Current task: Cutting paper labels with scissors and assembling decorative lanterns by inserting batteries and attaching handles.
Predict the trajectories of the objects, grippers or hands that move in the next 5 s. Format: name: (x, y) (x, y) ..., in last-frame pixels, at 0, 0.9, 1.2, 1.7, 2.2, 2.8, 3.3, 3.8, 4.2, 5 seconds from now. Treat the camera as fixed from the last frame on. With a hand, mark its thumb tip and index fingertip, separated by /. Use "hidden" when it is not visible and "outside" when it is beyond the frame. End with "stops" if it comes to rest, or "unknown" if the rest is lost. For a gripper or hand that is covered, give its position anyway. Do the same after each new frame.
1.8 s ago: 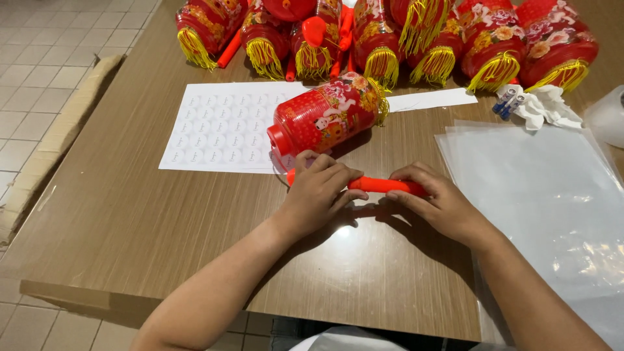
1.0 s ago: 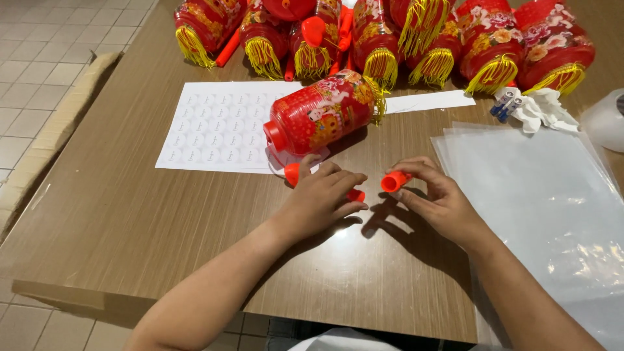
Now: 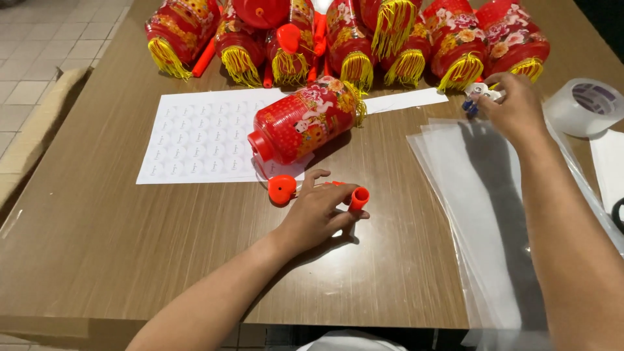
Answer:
red lantern with yellow tassel: (306, 120) (306, 120) (306, 120) (306, 120) (306, 120) (306, 120) (326, 147) (328, 167) (325, 176) (325, 176)
red tube handle: (357, 202) (357, 202) (358, 205) (358, 203) (356, 205) (293, 158) (292, 171) (323, 179) (343, 199) (339, 211)
red handle cap with cord and heart: (336, 185) (336, 185) (336, 185) (336, 185) (336, 185) (333, 190) (439, 118) (397, 171) (383, 199) (380, 207)
pair of blue and white batteries: (474, 101) (389, 179) (374, 192) (376, 194) (326, 165) (276, 136) (279, 150) (330, 165) (364, 199) hidden
left hand: (362, 211)/(359, 201) (365, 221)/(359, 198) (365, 221)/(361, 200) (365, 220)/(360, 200) (358, 217)/(361, 195) (300, 155)/(300, 142) (299, 172)/(296, 153) (334, 190)/(331, 158) (348, 208)/(359, 183) (353, 220)/(363, 197)
right hand: (475, 98)/(487, 83) (401, 177)/(385, 163) (383, 196)/(369, 182) (377, 192)/(360, 168) (361, 197)/(347, 173) (332, 199)/(336, 181) (440, 131)/(440, 101) (397, 185)/(396, 159) (379, 214)/(372, 191) (378, 220)/(370, 201)

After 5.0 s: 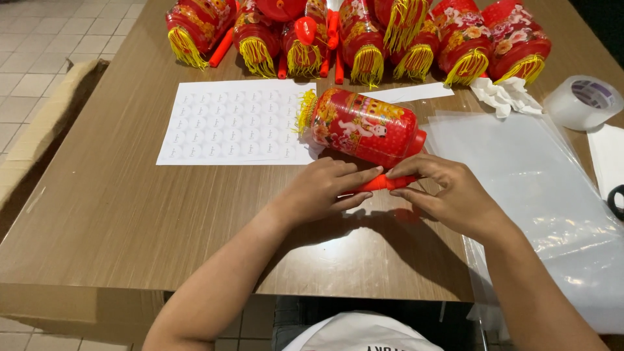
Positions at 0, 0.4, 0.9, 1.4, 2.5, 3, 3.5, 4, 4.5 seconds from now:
red tube handle: (359, 185) (359, 186) (358, 189) (360, 190) stops
red handle cap with cord and heart: (398, 180) (398, 180) (396, 184) (393, 188) (394, 190) (397, 190) (396, 196) (396, 193) (389, 194)
left hand: (372, 194)/(381, 173) (370, 196)/(379, 175) (371, 198)/(380, 177) (370, 197)/(381, 183) (361, 203)/(369, 187) (361, 201)/(370, 186) (375, 208)/(379, 195) (375, 212)/(379, 184) (374, 211)/(377, 188)
right hand: (395, 193)/(389, 175) (395, 193)/(389, 176) (393, 196)/(387, 180) (393, 193)/(385, 187) (387, 199)/(383, 186) (388, 199)/(385, 187) (386, 206)/(383, 193) (388, 200)/(386, 197) (384, 188)/(384, 210)

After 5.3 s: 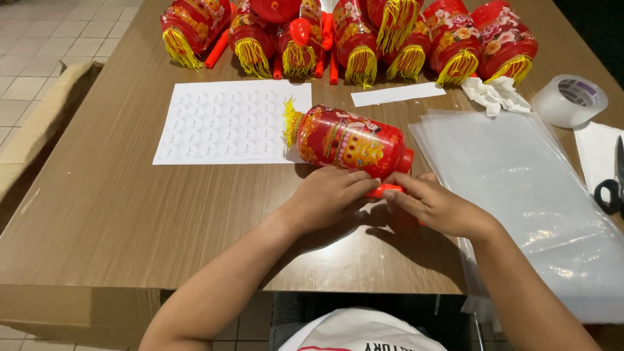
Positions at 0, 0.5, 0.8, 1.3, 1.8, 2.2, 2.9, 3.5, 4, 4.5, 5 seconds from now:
red lantern with yellow tassel: (351, 142) (351, 142) (351, 142) (351, 142) (351, 142) (351, 142) (351, 142) (395, 119) (391, 118) (387, 125) (390, 126)
red tube handle: (355, 192) (354, 193) (354, 192) (354, 193) (358, 192) (359, 190) (358, 177) (357, 174) (351, 167) (337, 160) (359, 182)
red handle cap with cord and heart: (391, 190) (391, 191) (390, 190) (390, 188) (390, 184) (386, 180) (384, 165) (379, 161) (372, 153) (354, 140) (388, 173)
left hand: (371, 205)/(373, 184) (374, 201)/(373, 185) (374, 200)/(373, 186) (373, 198)/(374, 182) (374, 194)/(379, 186) (373, 192)/(381, 182) (369, 177)/(370, 182) (369, 173)/(369, 177) (362, 167)/(364, 169) (346, 160)/(348, 153) (371, 189)/(369, 176)
right hand: (382, 195)/(380, 197) (385, 196)/(380, 191) (382, 197)/(378, 199) (383, 193)/(378, 189) (382, 190)/(381, 194) (391, 173)/(382, 170) (417, 154)/(397, 153) (447, 137)/(418, 150) (450, 136)/(422, 151) (443, 137)/(420, 154) (398, 154)/(401, 160)

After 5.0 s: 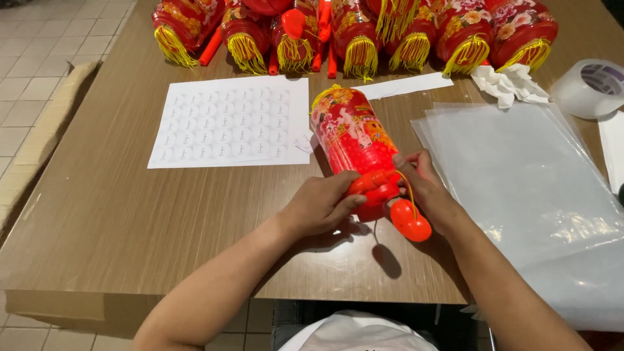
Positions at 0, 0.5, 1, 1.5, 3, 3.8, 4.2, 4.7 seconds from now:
red lantern with yellow tassel: (355, 146) (372, 141) (396, 117) (427, 102) (390, 171) (413, 129) (403, 136) (403, 141)
red tube handle: (351, 187) (352, 198) (324, 161) (318, 150) (316, 144) (315, 151) (316, 157) (316, 149)
red handle cap with cord and heart: (381, 177) (388, 193) (342, 139) (326, 122) (322, 120) (317, 116) (320, 119) (324, 122)
left hand: (363, 196)/(362, 181) (368, 209)/(367, 190) (332, 162)/(337, 155) (317, 143)/(329, 153) (314, 137)/(328, 150) (305, 140)/(323, 150) (309, 140)/(325, 152) (315, 139)/(328, 149)
right hand: (392, 157)/(398, 162) (395, 159)/(406, 149) (411, 154)/(396, 135) (413, 155)/(424, 121) (381, 183)/(432, 131) (426, 144)/(394, 143) (441, 137)/(390, 146) (448, 123)/(395, 145)

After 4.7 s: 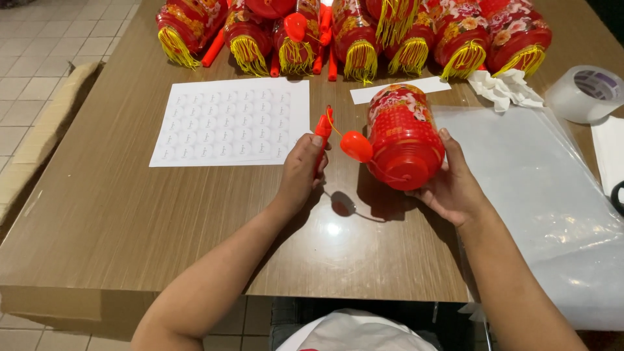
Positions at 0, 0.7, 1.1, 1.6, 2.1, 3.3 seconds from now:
red lantern with yellow tassel: (405, 137) (389, 111) stops
red tube handle: (318, 148) (336, 157) (350, 178) (354, 187) (359, 182) (352, 195)
red handle cap with cord and heart: (326, 122) (356, 140) (386, 187) (389, 187) (392, 185) (385, 194)
left hand: (317, 138)/(329, 149) (346, 165)/(342, 151) (361, 188)/(374, 177) (369, 203)/(375, 174) (369, 204)/(374, 171) (365, 198)/(374, 199)
right hand: (447, 122)/(395, 144) (462, 140)/(455, 138) (387, 194)/(384, 173) (384, 199)/(388, 184) (380, 188)/(377, 173) (379, 206)/(383, 191)

